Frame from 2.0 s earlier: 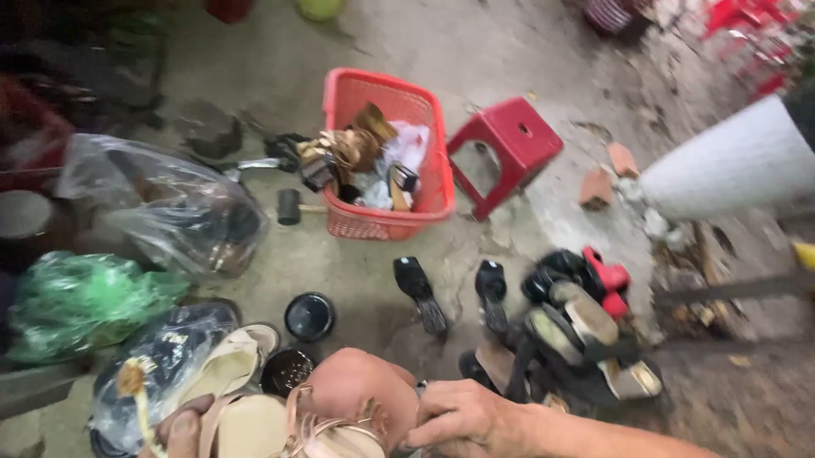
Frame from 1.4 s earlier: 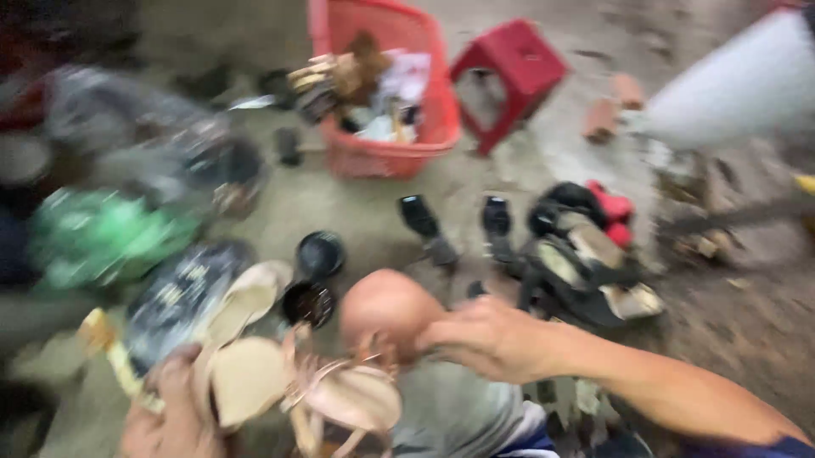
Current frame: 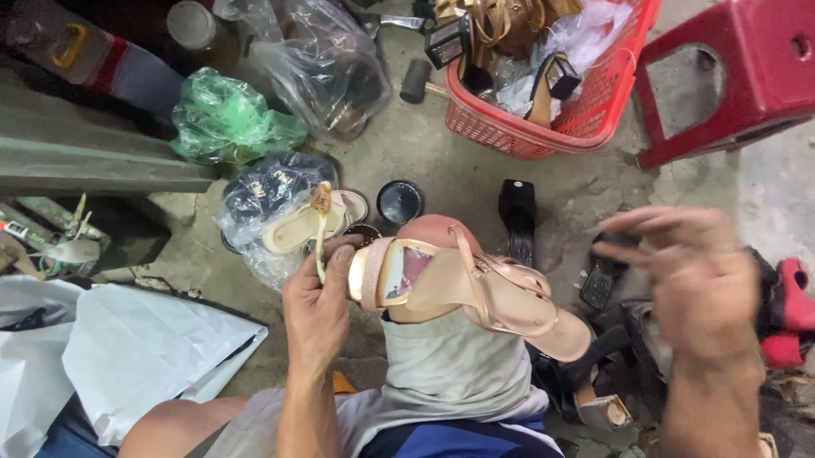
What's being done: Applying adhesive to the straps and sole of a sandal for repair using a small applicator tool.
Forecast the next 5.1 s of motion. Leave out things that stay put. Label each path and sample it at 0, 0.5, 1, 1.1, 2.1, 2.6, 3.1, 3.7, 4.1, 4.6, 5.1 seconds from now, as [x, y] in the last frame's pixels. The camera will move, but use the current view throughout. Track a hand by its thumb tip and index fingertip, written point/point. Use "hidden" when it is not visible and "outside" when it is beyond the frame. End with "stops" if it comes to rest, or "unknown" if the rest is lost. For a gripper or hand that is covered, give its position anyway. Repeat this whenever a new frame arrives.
rose-gold strappy heeled sandal: [430, 276] [384, 245] [312, 187] [320, 196] [429, 220] [539, 139] [541, 115] [453, 139] [413, 158] [432, 149] [439, 215]
glue-stained toothbrush applicator: [320, 232] [188, 205] [134, 197] [161, 198] [198, 234] [346, 258] [365, 252] [359, 255] [348, 254] [320, 252] [341, 227]
beige insole: [490, 300] [474, 284] [462, 197] [451, 211] [445, 207] [442, 206] [442, 206] [442, 206] hidden hidden hidden
left hand: [346, 250]/[361, 244] [246, 227]/[262, 213] [187, 212]/[202, 201] [204, 210]/[215, 201] [216, 238]/[210, 230] [339, 278]/[340, 273] [357, 273]/[364, 273] [352, 257]/[357, 257] [337, 256]/[345, 265] [302, 276]/[311, 268] [324, 288]/[318, 264]
right hand: [654, 256]/[657, 233] [560, 286]/[563, 237] [474, 219]/[474, 212] [458, 230]/[466, 223] [469, 176]/[394, 248] [516, 142]/[529, 180] [570, 140]/[521, 124] [472, 107]/[431, 129] [431, 123]/[406, 167] [458, 110]/[420, 162] [481, 170]/[412, 202]

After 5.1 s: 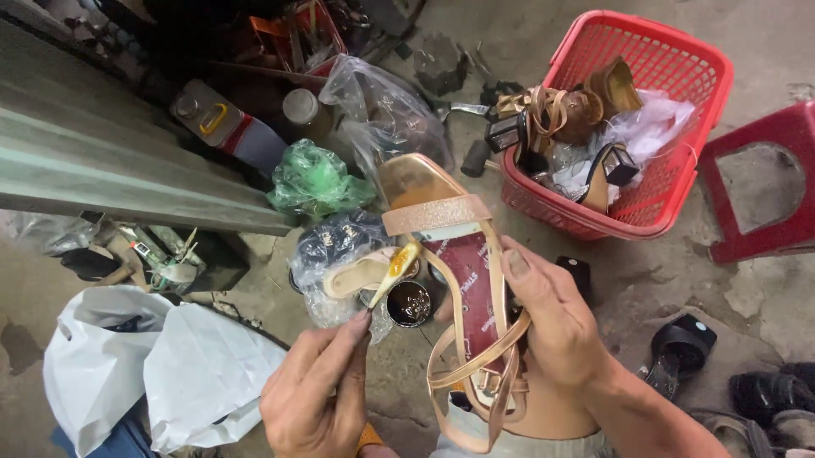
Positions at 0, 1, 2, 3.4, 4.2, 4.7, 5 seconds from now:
rose-gold strappy heeled sandal: [467, 286] [450, 275] [453, 258] [439, 246] [442, 255] [439, 268] [447, 247]
glue-stained toothbrush applicator: [386, 285] [422, 293] [434, 285] [373, 233] [424, 264] [328, 240] [283, 295]
left hand: [364, 334]/[362, 313] [382, 358]/[394, 317] [386, 323]/[407, 300] [359, 296]/[365, 268] [387, 310]/[403, 279] [317, 305]/[321, 297] [288, 349]/[234, 311]
right hand: [505, 254]/[446, 272] [526, 220]/[428, 246] [517, 194]/[437, 217] [503, 192]/[427, 204] [498, 188]/[415, 225] [514, 227]/[428, 243] unknown

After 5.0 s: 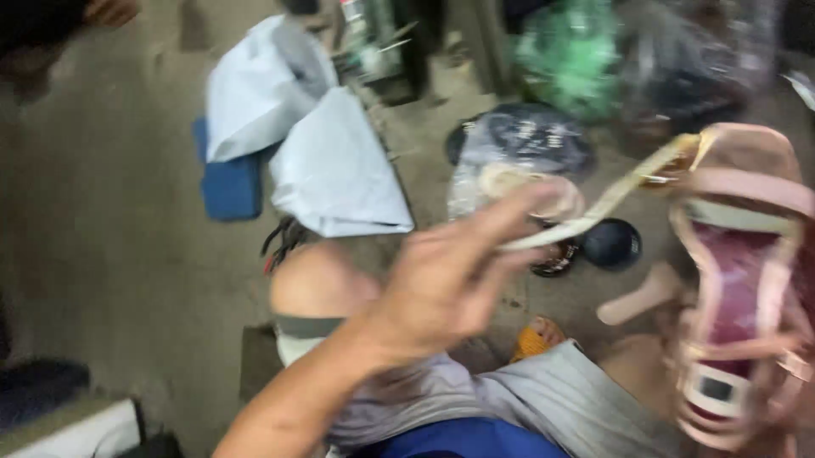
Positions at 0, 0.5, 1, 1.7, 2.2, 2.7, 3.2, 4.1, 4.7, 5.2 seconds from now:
rose-gold strappy heeled sandal: [752, 274] [773, 243] [776, 252] [752, 267] [766, 284] [792, 318] [786, 304] [730, 300] [730, 295] [721, 292]
glue-stained toothbrush applicator: [599, 210] [306, 313] [292, 325] [661, 307] [644, 242] [613, 206] [640, 216] [732, 329] [707, 309] [710, 348]
left hand: [531, 257]/[544, 190] [323, 339]/[310, 331] [314, 365]/[307, 359] [655, 331]/[668, 299] [663, 274]/[652, 269] [646, 252]/[637, 237] [652, 274]/[678, 302] [626, 331]/[712, 321] [619, 325]/[679, 314] [611, 331]/[681, 338]

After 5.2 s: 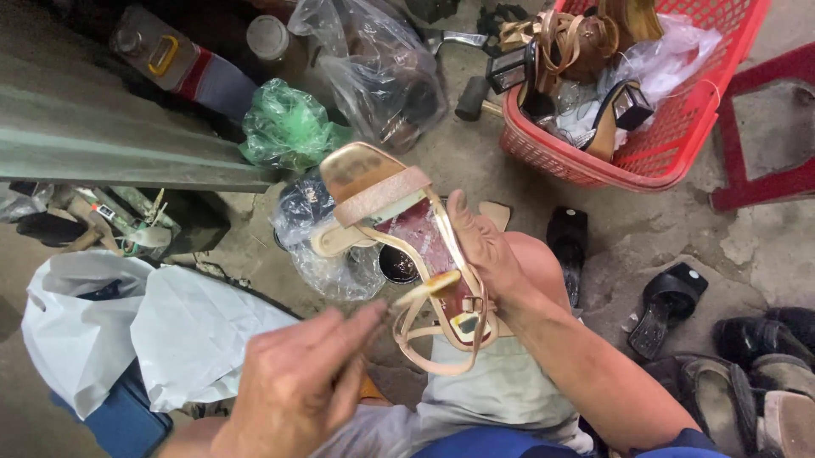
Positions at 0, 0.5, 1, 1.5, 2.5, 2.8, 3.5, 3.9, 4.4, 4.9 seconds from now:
rose-gold strappy heeled sandal: [420, 242] [421, 247] [419, 237] [415, 222] [424, 213] [436, 183] [432, 181] [466, 161] [558, 151] [481, 189]
glue-stained toothbrush applicator: [413, 295] [388, 263] [408, 293] [372, 222] [406, 306] [325, 381] [432, 242] [452, 335] [405, 267] [404, 264]
left hand: [351, 339]/[381, 309] [337, 323]/[370, 291] [361, 349]/[387, 319] [357, 282]/[359, 252] [365, 354]/[385, 322] [289, 399]/[294, 358] [425, 297]/[422, 273] [416, 381]/[429, 355] [399, 286]/[402, 282] [401, 284]/[403, 283]
right hand: [457, 195]/[450, 260] [449, 198]/[415, 258] [453, 195]/[450, 259] [450, 205]/[395, 209] [453, 189]/[434, 218] [472, 175]/[451, 192] [469, 175]/[437, 189] [502, 155]/[475, 153] [590, 141]/[569, 138] [503, 183]/[487, 192]

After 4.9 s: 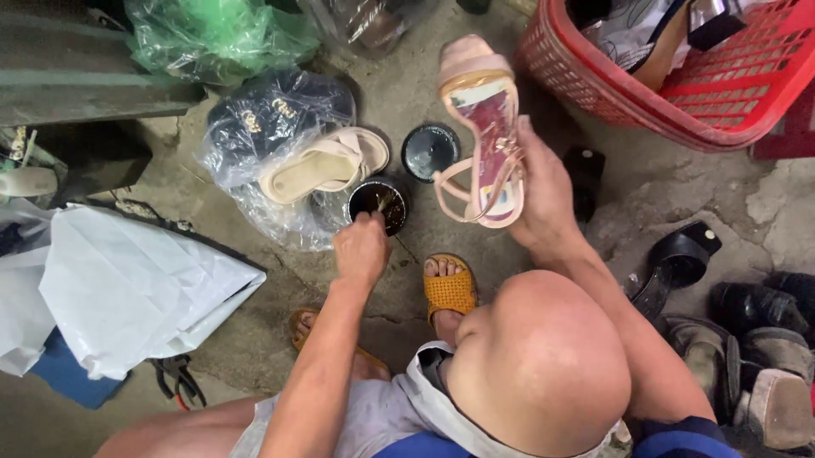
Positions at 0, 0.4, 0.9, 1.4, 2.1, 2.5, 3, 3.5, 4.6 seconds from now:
rose-gold strappy heeled sandal: [488, 134] [447, 130] [407, 138] [377, 130] [347, 144] [347, 155] [358, 167] [354, 199] [350, 206]
glue-stained toothbrush applicator: [379, 209] [385, 219] [382, 237] [321, 316] [329, 287] [389, 281] [385, 265] [413, 310] [408, 308]
left hand: [375, 234]/[378, 232] [380, 230]/[382, 226] [369, 244]/[375, 239] [294, 362]/[289, 338] [298, 366]/[301, 325] [361, 357]/[368, 318] [331, 328]/[352, 301] [335, 343]/[389, 322] [360, 327]/[382, 298]
right hand: [520, 128]/[496, 137] [478, 111]/[451, 137] [436, 124]/[418, 143] [427, 96]/[377, 114] [402, 113]/[353, 121] [389, 112]/[358, 142] [395, 127]/[364, 157] [365, 153]/[343, 177] [368, 165]/[348, 188]

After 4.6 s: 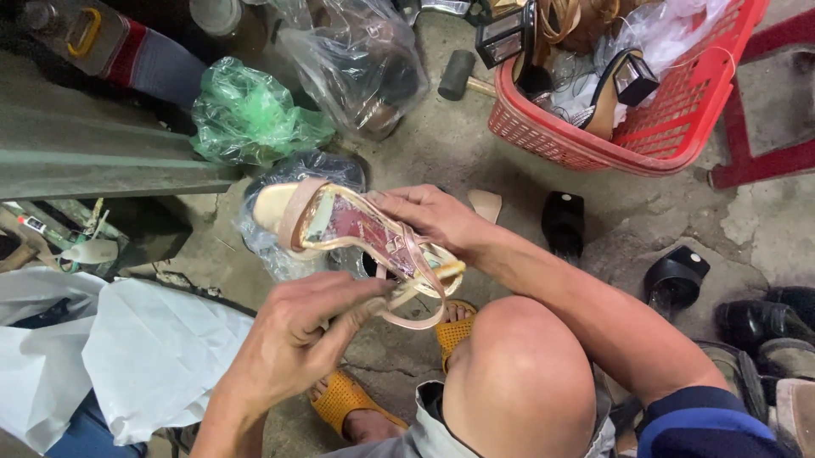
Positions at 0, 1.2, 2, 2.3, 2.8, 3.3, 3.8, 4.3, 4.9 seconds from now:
rose-gold strappy heeled sandal: [362, 233] [386, 215] [395, 215] [398, 206] [409, 175] [432, 134] [444, 132] [449, 130] [468, 117]
glue-stained toothbrush applicator: [410, 290] [337, 216] [356, 221] [404, 255] [355, 232] [428, 251] [436, 243] [444, 255] [399, 310]
left hand: [373, 306]/[390, 284] [323, 260]/[334, 243] [339, 274]/[338, 247] [359, 307]/[378, 276] [333, 302]/[340, 269] [411, 306]/[415, 279] [417, 298]/[424, 268] [420, 304]/[428, 277] [375, 354]/[373, 329]
right hand: [375, 198]/[360, 220] [404, 185]/[385, 204] [415, 184]/[387, 193] [424, 177]/[397, 183] [433, 154]/[410, 162] [470, 127]/[440, 125] [480, 122]/[455, 118] [484, 119]/[460, 115] [501, 109]/[473, 123]

